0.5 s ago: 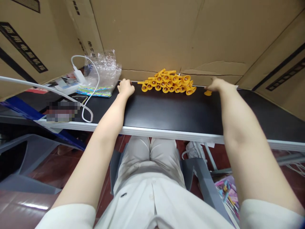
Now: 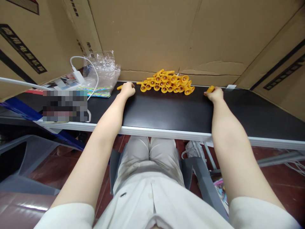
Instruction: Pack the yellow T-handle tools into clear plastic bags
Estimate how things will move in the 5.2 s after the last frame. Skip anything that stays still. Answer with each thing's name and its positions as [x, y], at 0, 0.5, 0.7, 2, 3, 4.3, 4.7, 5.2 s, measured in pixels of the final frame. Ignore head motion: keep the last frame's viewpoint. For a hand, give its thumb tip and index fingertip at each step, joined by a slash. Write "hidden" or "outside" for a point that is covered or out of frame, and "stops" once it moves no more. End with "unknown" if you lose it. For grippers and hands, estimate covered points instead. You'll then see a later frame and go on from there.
yellow T-handle with metal screw: [123, 87] [138, 85] [135, 90] [139, 94] [146, 81] [149, 80] stops
yellow plastic tool sleeve: [211, 90] [208, 90] [207, 90] [178, 81] [171, 79] [168, 80] stops
left hand: [134, 91]/[135, 88] [138, 87]/[140, 86] [133, 94]/[136, 88] [134, 98]/[138, 95] [144, 85]/[146, 80] [148, 83]/[151, 76] stops
right hand: [203, 94]/[208, 90] [201, 95]/[205, 92] [201, 95]/[203, 93] [175, 85]/[175, 79] [169, 83]/[167, 76] [167, 79]/[166, 76] [172, 68]/[166, 82] [166, 80]/[165, 75]

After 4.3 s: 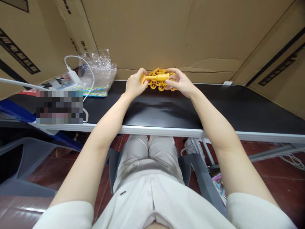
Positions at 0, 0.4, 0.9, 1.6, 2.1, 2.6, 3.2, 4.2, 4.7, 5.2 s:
yellow T-handle with metal screw: [146, 78] [146, 77] [145, 78] [146, 77] [147, 78] [181, 52] [170, 71] hidden hidden hidden
yellow plastic tool sleeve: [163, 78] [163, 78] [162, 78] [162, 78] [164, 78] [183, 66] [174, 75] hidden hidden hidden
pile of yellow T-handle tools: [161, 83] [161, 83] [161, 83] [161, 83] [161, 83] [161, 83] [161, 83] [169, 81] [186, 83] [192, 84]
left hand: [144, 82]/[147, 75] [147, 81]/[149, 72] [146, 82]/[147, 73] [147, 82]/[148, 74] [150, 83]/[150, 74] [146, 86]/[147, 81] [145, 86]/[146, 83] [154, 84]/[154, 85] [174, 86]/[174, 83] [172, 84]/[174, 82]
right hand: [163, 76]/[162, 74] [168, 65]/[163, 80] [162, 77]/[161, 73] [163, 64]/[167, 82] [166, 65]/[165, 78] [183, 56]/[182, 58] [171, 73]/[172, 70] [182, 73]/[182, 82] [209, 70]/[202, 80] [215, 70]/[211, 72]

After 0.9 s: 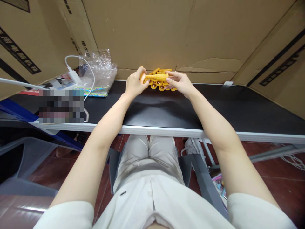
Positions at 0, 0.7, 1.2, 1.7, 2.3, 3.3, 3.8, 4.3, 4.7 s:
yellow T-handle with metal screw: [145, 78] [146, 77] [147, 78] [181, 52] [170, 71] hidden hidden hidden hidden
yellow plastic tool sleeve: [162, 78] [163, 78] [164, 78] [184, 66] [175, 75] hidden hidden hidden hidden
pile of yellow T-handle tools: [161, 83] [161, 83] [161, 83] [161, 83] [161, 83] [169, 81] [187, 83] [193, 84] [192, 84]
left hand: [147, 82]/[148, 73] [147, 82]/[148, 74] [150, 83]/[150, 74] [147, 86]/[148, 81] [145, 86]/[147, 83] [154, 84]/[154, 85] [174, 86]/[174, 83] [173, 85]/[174, 83] [135, 75]/[132, 71]
right hand: [162, 78]/[162, 73] [163, 64]/[167, 82] [166, 65]/[165, 78] [184, 56]/[183, 58] [171, 73]/[173, 70] [183, 74]/[182, 82] [209, 71]/[202, 80] [216, 71]/[211, 72] [203, 76]/[204, 71]

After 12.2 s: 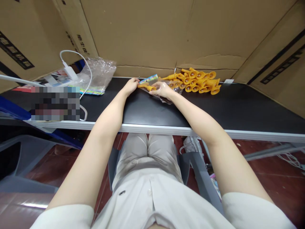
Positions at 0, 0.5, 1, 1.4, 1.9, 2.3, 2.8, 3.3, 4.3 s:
clear plastic bag with colorful header: [154, 90] [154, 90] [146, 87] [146, 88] [146, 87] [146, 87] [145, 87] [143, 89] [149, 91]
yellow T-handle tool: [148, 87] [146, 89] [137, 89] [138, 89] [137, 89] [138, 90] [138, 89] [140, 91] [144, 94]
yellow T-handle tool: [168, 78] [168, 78] [168, 78] [168, 78] [169, 78] [172, 67] [163, 86] [152, 91] [151, 86]
left hand: [138, 84]/[140, 82] [140, 84]/[143, 82] [134, 84]/[135, 84] [137, 83]/[135, 84] [141, 83]/[136, 83] [140, 82]/[135, 82] [140, 83]/[135, 82] [142, 86]/[140, 85] [147, 89]/[148, 88]
right hand: [149, 93]/[151, 89] [150, 94]/[147, 89] [155, 73]/[156, 75] [171, 79]/[172, 73] [172, 82]/[173, 74] [179, 73]/[180, 68] [168, 90]/[168, 85] [157, 98]/[154, 95] [157, 91]/[154, 90]

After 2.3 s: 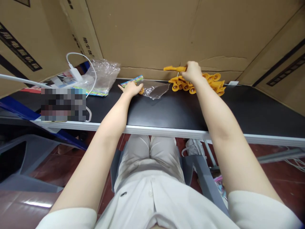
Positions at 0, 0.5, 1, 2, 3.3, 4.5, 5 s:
clear plastic bag with colorful header: [149, 88] [148, 89] [146, 90] [152, 92] [152, 94] [150, 93] [150, 93]
yellow T-handle tool: [141, 91] [141, 91] [143, 93] [147, 96] [145, 96] [144, 95] [143, 94]
yellow T-handle tool: [176, 69] [167, 88] [156, 92] [155, 88] [153, 87] [153, 87] [150, 86]
left hand: [143, 84]/[138, 84] [143, 85]/[138, 84] [145, 88]/[143, 87] [151, 91]/[151, 89] [147, 84]/[148, 88] [144, 88]/[146, 90] [143, 88]/[145, 85]
right hand: [182, 75]/[184, 70] [171, 92]/[172, 86] [160, 100]/[157, 96] [160, 92]/[157, 91] [148, 98]/[146, 96] [157, 96]/[153, 95] [168, 84]/[163, 86]

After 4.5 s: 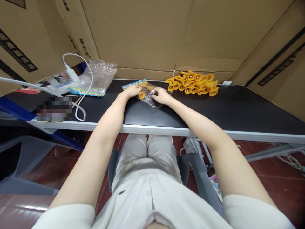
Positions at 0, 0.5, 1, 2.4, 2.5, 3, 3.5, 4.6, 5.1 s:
yellow T-handle tool: [149, 87] [146, 86] [144, 86] [143, 86] [143, 86] [142, 86] [141, 86] [146, 90] hidden
yellow T-handle tool: hidden hidden hidden [184, 77] [178, 81] [161, 95] [160, 94] [161, 91] [152, 89]
left hand: [141, 88]/[143, 90] [140, 88]/[141, 85] [138, 88]/[137, 88] [136, 89]/[136, 86] [136, 89]/[136, 86] [136, 88]/[135, 87] [134, 85]/[129, 83] [143, 89]/[145, 88] unknown
right hand: [153, 96]/[149, 95] [164, 84]/[160, 86] [171, 91]/[168, 86] [177, 66]/[183, 67] [168, 75]/[175, 74] [165, 91]/[161, 88] [166, 98]/[166, 99] [164, 94]/[163, 91] [157, 92]/[155, 90]

